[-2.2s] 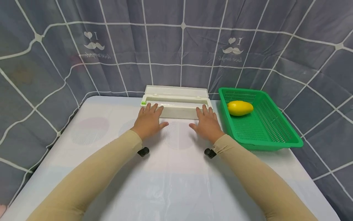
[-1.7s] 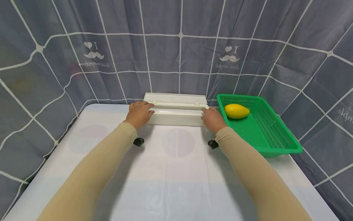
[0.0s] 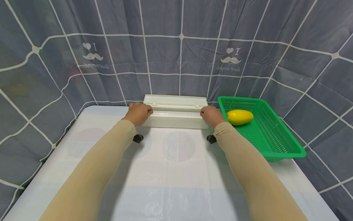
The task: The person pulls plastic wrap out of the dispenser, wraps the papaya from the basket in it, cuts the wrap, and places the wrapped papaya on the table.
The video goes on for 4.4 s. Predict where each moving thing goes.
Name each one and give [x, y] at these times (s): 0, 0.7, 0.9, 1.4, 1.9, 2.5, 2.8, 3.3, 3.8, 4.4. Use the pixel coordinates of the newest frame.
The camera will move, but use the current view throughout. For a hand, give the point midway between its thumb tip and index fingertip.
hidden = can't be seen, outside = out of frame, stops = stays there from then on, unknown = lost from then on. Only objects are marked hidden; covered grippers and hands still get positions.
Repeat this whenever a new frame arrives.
clear plastic wrap sheet: [176, 114] [177, 113] [177, 112] [178, 110] [178, 108] [179, 106] [179, 104] [179, 102] [179, 98] [180, 94]
left hand: [150, 113] [149, 109] [149, 107] [150, 104] [149, 101] [148, 97] [148, 94] [146, 89] [145, 83] [143, 75]
right hand: [199, 114] [201, 113] [202, 111] [203, 108] [205, 105] [209, 102] [211, 99] [213, 94] [217, 88] [220, 81]

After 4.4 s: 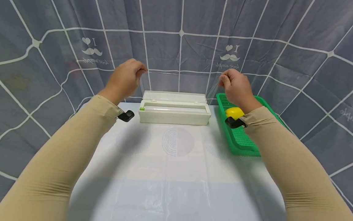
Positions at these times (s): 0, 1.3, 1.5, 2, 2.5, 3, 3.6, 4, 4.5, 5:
clear plastic wrap sheet: [180, 90] [182, 88] [182, 87] [182, 99] [180, 125] [179, 143] [177, 149] stops
left hand: [143, 71] [139, 62] [138, 61] [136, 84] [139, 129] [146, 161] [145, 173] [144, 168] stops
right hand: [220, 78] [231, 70] [233, 70] [237, 90] [232, 136] [217, 170] [212, 185] [210, 187] [212, 193] [218, 182]

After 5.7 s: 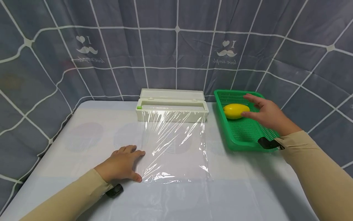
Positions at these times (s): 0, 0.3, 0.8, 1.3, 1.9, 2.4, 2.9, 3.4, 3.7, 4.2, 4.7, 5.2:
yellow papaya: [236, 111] [236, 111] [236, 111] [234, 112] [233, 112] [232, 112] [235, 108] [236, 97] [229, 96] [200, 113] [179, 136] [173, 143]
right hand: [240, 105] [238, 99] [235, 107] [235, 111] [234, 111] [234, 111] [237, 109] [238, 98] [230, 97] [202, 114] [181, 137] [175, 142]

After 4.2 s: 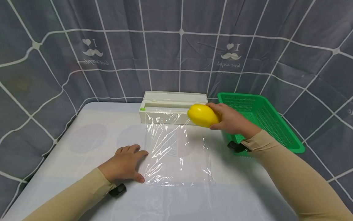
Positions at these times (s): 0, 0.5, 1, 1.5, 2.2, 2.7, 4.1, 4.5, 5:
yellow papaya: [203, 116] [182, 139] [176, 145] [176, 148] [177, 148] [177, 148] [179, 150] [180, 147] [180, 147]
left hand: [144, 168] [144, 168] [144, 167] [144, 167] [144, 167] [141, 167] [135, 186] [135, 185] [136, 181]
right hand: [205, 117] [184, 139] [177, 145] [177, 147] [177, 147] [178, 147] [184, 147] [203, 168] [213, 184]

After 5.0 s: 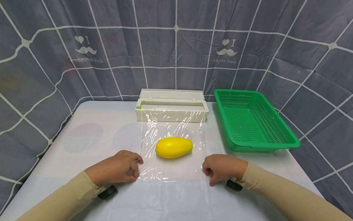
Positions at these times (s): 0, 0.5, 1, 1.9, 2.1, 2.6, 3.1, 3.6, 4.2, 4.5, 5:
yellow papaya: [174, 147] [174, 147] [174, 147] [174, 147] [174, 147] [174, 147] [174, 147] [171, 139] stops
clear plastic wrap sheet: [173, 147] [173, 146] [173, 142] [173, 134] [173, 133] [174, 133] [173, 132] [172, 133] [172, 132] stops
left hand: [132, 180] [132, 177] [130, 170] [133, 141] [134, 138] [138, 133] [139, 136] [138, 138] [139, 135] [160, 139] [162, 136]
right hand: [210, 181] [210, 176] [214, 166] [211, 137] [209, 134] [207, 133] [206, 134] [187, 136] [183, 142] [181, 142] [180, 139]

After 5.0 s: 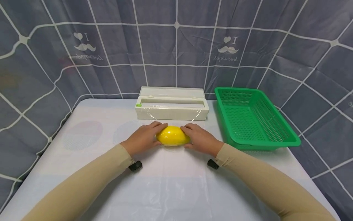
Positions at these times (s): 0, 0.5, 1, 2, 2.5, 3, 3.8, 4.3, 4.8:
yellow papaya: [173, 136] [173, 135] [172, 134] [174, 129] [173, 128] [172, 127] [171, 123] [173, 121] [172, 120]
clear plastic wrap sheet: [173, 128] [173, 127] [172, 127] [173, 123] [173, 122] [172, 122] [172, 119] stops
left hand: [163, 135] [163, 135] [163, 134] [165, 130] [164, 127] [163, 126] [163, 122] stops
right hand: [180, 138] [181, 135] [181, 134] [181, 130] [179, 125] [176, 129] [177, 124] [179, 120] [178, 120]

